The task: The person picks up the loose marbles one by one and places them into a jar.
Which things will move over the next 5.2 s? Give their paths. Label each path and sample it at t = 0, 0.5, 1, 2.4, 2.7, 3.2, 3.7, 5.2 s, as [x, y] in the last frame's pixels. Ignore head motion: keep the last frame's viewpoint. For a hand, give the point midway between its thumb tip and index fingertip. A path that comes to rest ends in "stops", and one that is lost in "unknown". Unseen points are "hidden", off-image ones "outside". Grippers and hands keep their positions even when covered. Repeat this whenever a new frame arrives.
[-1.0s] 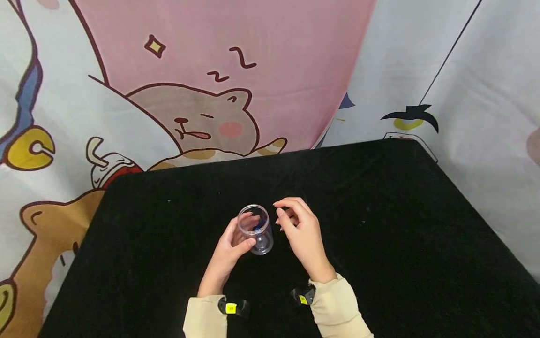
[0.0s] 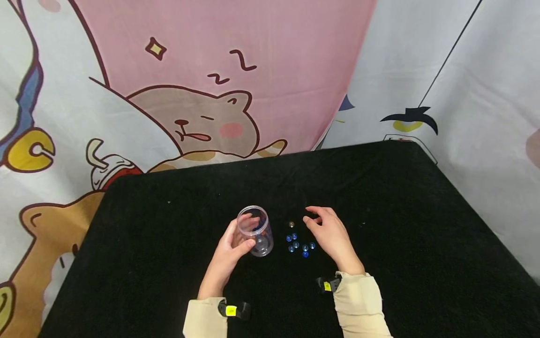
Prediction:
right hand: [312, 214] [301, 229] [304, 236] [306, 236] [306, 233] [306, 233] [305, 232] [303, 227]

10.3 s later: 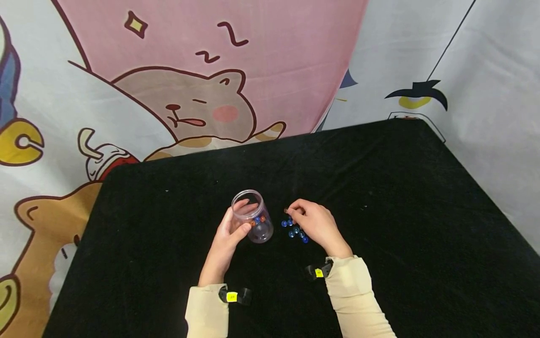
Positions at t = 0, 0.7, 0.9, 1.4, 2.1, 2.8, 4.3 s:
dark teal glass marble: hidden hidden hidden hidden [291, 218] [291, 211] [264, 203]

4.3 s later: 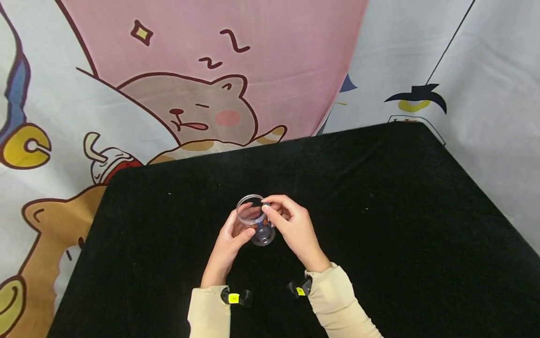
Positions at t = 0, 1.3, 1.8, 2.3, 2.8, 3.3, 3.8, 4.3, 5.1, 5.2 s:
dark teal glass marble: [266, 205] [264, 235] stops
right hand: [270, 206] [269, 205] [276, 202] [288, 198] [289, 205] [285, 215] stops

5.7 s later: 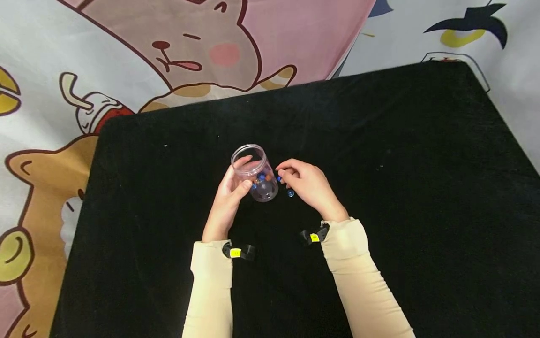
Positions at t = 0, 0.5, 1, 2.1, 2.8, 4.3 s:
blue glass marble: hidden hidden hidden [300, 178] [300, 179] [298, 166]
right hand: [285, 172] [284, 174] [287, 174] [301, 179] [305, 181] [301, 165]

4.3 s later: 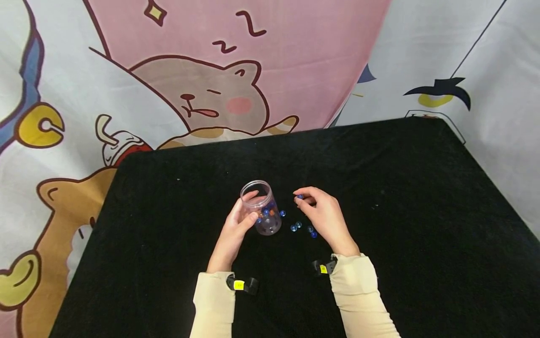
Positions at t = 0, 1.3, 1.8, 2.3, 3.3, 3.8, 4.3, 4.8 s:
blue glass marble: [300, 197] [299, 199] [295, 201] [293, 200] [291, 191] [280, 195] stops
right hand: [302, 197] [300, 199] [297, 202] [294, 201] [290, 190] [281, 194] [283, 189] [281, 193]

